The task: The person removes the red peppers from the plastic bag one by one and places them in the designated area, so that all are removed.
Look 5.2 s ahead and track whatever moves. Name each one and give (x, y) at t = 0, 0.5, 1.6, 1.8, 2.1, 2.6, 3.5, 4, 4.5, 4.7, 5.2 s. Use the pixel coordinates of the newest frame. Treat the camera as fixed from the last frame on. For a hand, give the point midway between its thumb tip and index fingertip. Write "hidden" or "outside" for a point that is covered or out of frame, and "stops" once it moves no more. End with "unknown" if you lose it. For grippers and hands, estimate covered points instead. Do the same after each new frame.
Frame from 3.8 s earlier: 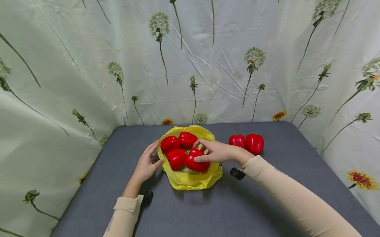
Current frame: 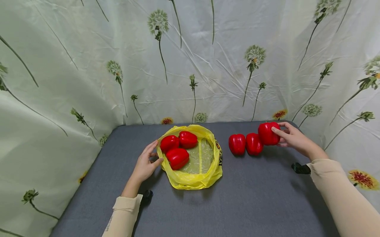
red bell pepper: (269, 134) (274, 136) (276, 146) stops
right hand: (274, 127) (280, 131) (283, 141) (282, 141) (281, 141) stops

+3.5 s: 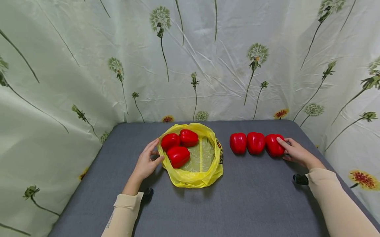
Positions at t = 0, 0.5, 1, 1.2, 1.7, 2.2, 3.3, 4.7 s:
right hand: (280, 142) (280, 142) (280, 143) (280, 143) (280, 143) (280, 143) (282, 142) (271, 117)

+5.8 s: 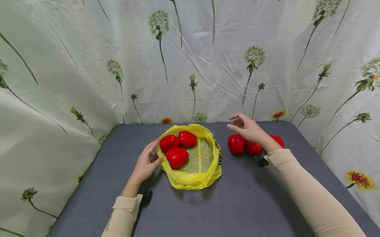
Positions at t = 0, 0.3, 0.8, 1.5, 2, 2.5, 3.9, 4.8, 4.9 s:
red bell pepper: (188, 139) (188, 139) (188, 139) (188, 139) (188, 139) (187, 139) (189, 144) (192, 147) (192, 147)
right hand: (227, 124) (219, 126) (206, 129) (191, 134) (186, 136) (184, 138) (186, 141) (191, 146) (191, 146)

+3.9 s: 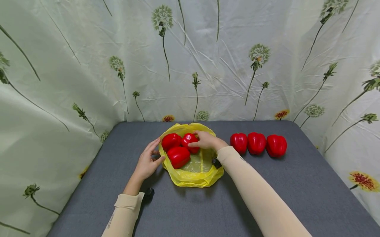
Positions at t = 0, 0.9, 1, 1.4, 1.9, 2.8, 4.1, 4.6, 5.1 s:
red bell pepper: (191, 143) (194, 146) (194, 146) (195, 145) (198, 144) (202, 138) (217, 133) (226, 135) (230, 138)
right hand: (188, 140) (193, 144) (193, 145) (194, 144) (197, 142) (202, 135) (219, 131) (229, 133) (234, 135)

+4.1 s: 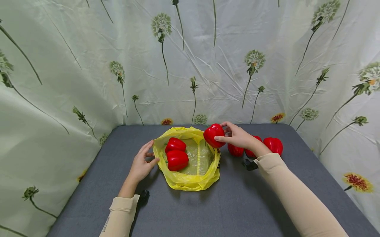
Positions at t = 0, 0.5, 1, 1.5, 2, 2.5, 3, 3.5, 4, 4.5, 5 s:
red bell pepper: (214, 136) (223, 138) (227, 140) (231, 145) (237, 151) (240, 160) (242, 165) stops
right hand: (216, 133) (226, 135) (231, 137) (235, 144) (241, 151) (243, 159) (245, 164) (245, 164) (243, 164) stops

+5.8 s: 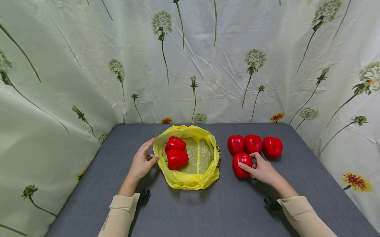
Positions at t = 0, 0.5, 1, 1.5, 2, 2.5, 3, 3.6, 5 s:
right hand: (244, 162) (244, 163) (244, 164) (245, 162) (243, 147) (219, 143) (201, 146) (186, 150) (178, 158)

